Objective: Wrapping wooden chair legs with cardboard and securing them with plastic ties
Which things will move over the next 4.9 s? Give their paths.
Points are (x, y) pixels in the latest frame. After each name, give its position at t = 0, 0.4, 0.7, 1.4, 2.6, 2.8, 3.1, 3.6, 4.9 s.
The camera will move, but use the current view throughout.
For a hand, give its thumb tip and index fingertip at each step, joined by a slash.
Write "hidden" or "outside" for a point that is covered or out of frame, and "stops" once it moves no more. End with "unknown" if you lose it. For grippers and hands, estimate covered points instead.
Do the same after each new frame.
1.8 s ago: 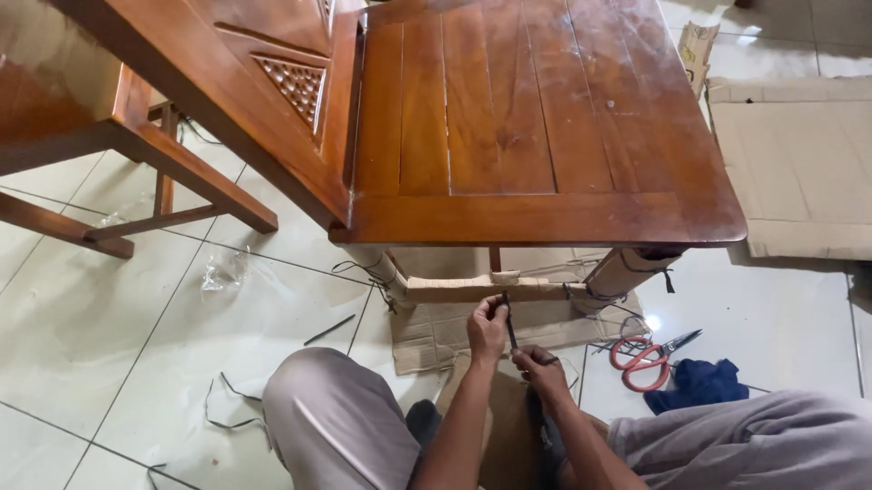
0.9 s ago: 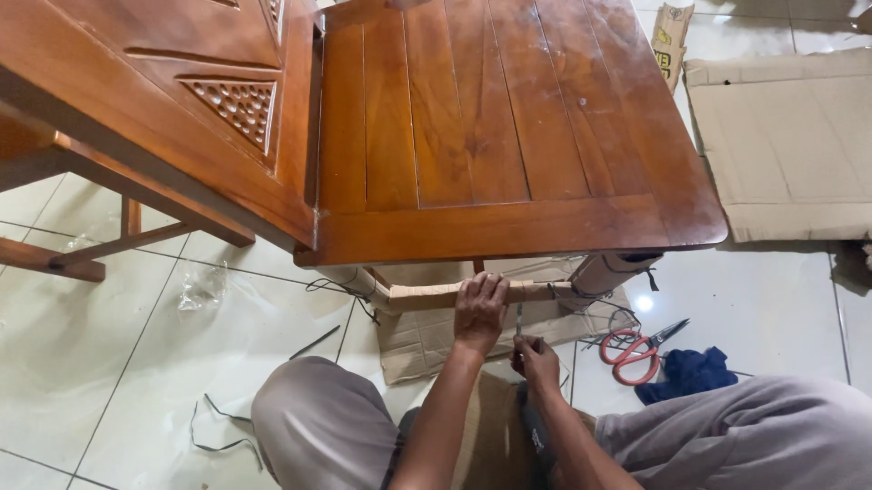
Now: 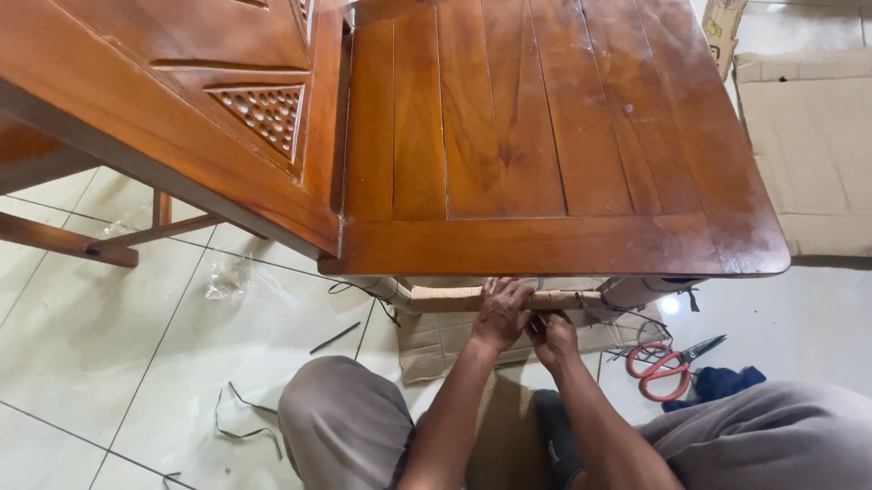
black plastic tie: (533, 314) (535, 309) (536, 297) (537, 294) (545, 303) stops
left hand: (530, 314)/(533, 293) (530, 314)/(533, 294) (531, 312)/(531, 293) (539, 291)/(540, 293) (543, 303)/(542, 300) (544, 303)/(544, 300) (546, 309)/(545, 308) stops

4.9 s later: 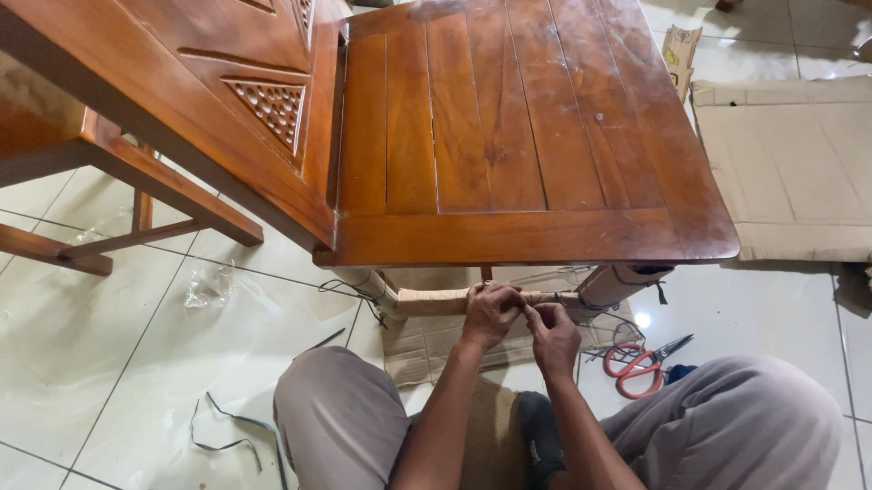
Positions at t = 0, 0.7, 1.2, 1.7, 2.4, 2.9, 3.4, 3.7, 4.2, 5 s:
left hand: (522, 308)/(525, 304) (524, 309)/(526, 306) (524, 304)/(522, 290) (526, 301)/(522, 297) (522, 292)/(515, 294) (511, 283)/(507, 287) (525, 301)/(516, 290) (522, 304)/(524, 297) (517, 297)/(518, 295) (515, 293)/(519, 292)
right hand: (525, 308)/(533, 311) (529, 312)/(528, 308) (528, 308)/(519, 305) (530, 306)/(527, 303) (524, 304)/(522, 302) (528, 325)/(525, 327) (526, 323)/(521, 316) (526, 323)/(520, 315) (523, 322)/(516, 318) (522, 327)/(514, 321)

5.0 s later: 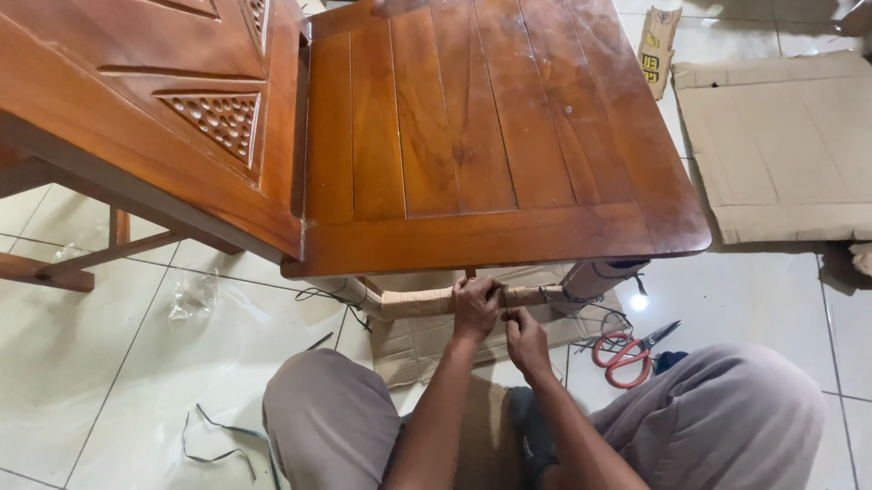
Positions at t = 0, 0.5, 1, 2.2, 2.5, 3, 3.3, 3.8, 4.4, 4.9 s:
black plastic tie: (503, 305) (500, 304) (498, 299) (501, 298) (505, 297) (505, 295) (503, 296) (504, 294) (510, 289) (509, 288)
right hand: (510, 324)/(502, 318) (512, 324)/(502, 317) (504, 319)/(509, 303) (505, 308)/(498, 300) (510, 303)/(504, 296) (507, 295)/(509, 294) (505, 302)/(502, 296) (506, 296)/(505, 295) (506, 295)/(510, 295) (509, 299)/(512, 297)

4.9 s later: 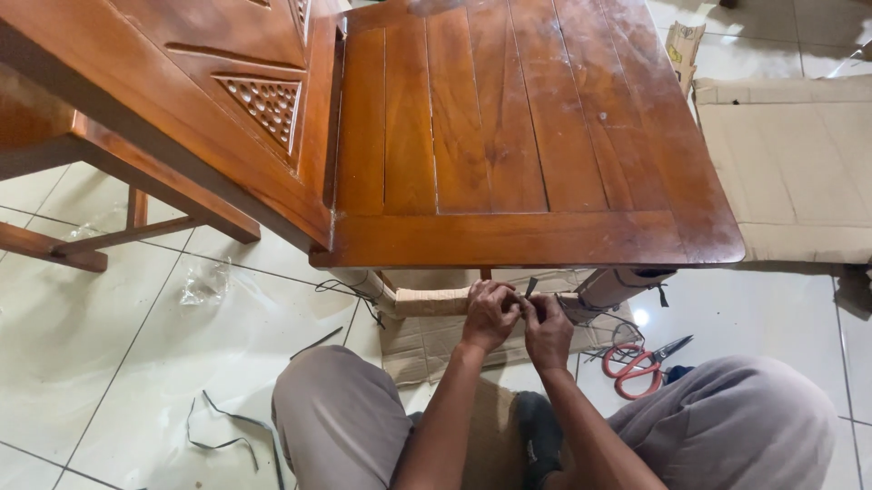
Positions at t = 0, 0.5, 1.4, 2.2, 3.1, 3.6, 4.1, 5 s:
black plastic tie: (526, 293) (519, 295) (516, 301) (517, 300) (517, 309) (519, 308) (515, 307) (517, 294)
right hand: (526, 303)/(529, 302) (519, 307)/(518, 305) (524, 309)/(518, 306) (523, 309)/(518, 305) (522, 323)/(520, 325) (521, 323)/(521, 330) (518, 325)/(516, 332) (490, 359)/(493, 365)

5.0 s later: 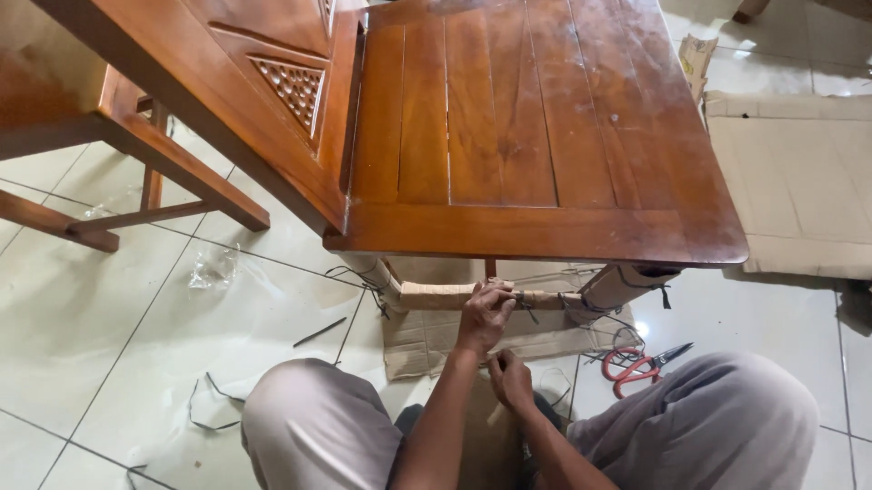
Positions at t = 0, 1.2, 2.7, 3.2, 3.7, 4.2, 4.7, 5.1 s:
black plastic tie: hidden hidden (332, 390) (396, 359) (473, 359) (460, 331) (451, 319) (453, 314)
left hand: (513, 303)/(514, 300) (315, 403)/(317, 389) (321, 379)/(317, 380) (338, 353)/(330, 351) (459, 312)/(463, 283) (446, 311)/(447, 299) (443, 312)/(445, 295) (448, 306)/(451, 281)
right hand: (491, 358)/(494, 365) (383, 388)/(393, 387) (343, 395)/(345, 397) (399, 364)/(409, 368) (468, 345)/(471, 355) (459, 332)/(462, 335) (455, 312)/(452, 309) (453, 313)/(452, 311)

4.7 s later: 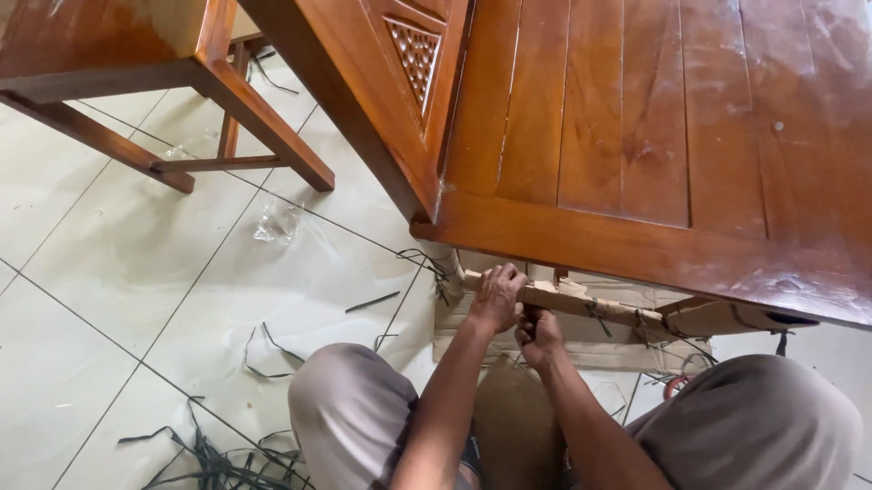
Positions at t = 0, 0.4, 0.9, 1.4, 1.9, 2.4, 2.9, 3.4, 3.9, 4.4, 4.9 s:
black plastic tie: (525, 313) (529, 309) (526, 309) (527, 306) (526, 295) (528, 289) (539, 292) (533, 286) (537, 286) (535, 284) (529, 287)
left hand: (516, 304)/(522, 287) (526, 300)/(532, 274) (533, 283)/(531, 282) (526, 281)/(522, 281) (531, 287)/(532, 283) (529, 295)/(533, 292) (523, 297)/(529, 295) stops
right hand: (530, 306)/(527, 303) (528, 307)/(528, 305) (528, 316)/(523, 311) (531, 317)/(533, 314) (523, 307)/(527, 299) (528, 300)/(526, 296) (539, 292)/(547, 295) (531, 296)/(530, 294) (532, 296)/(538, 291) (532, 299)/(535, 292) (526, 297)/(526, 292)

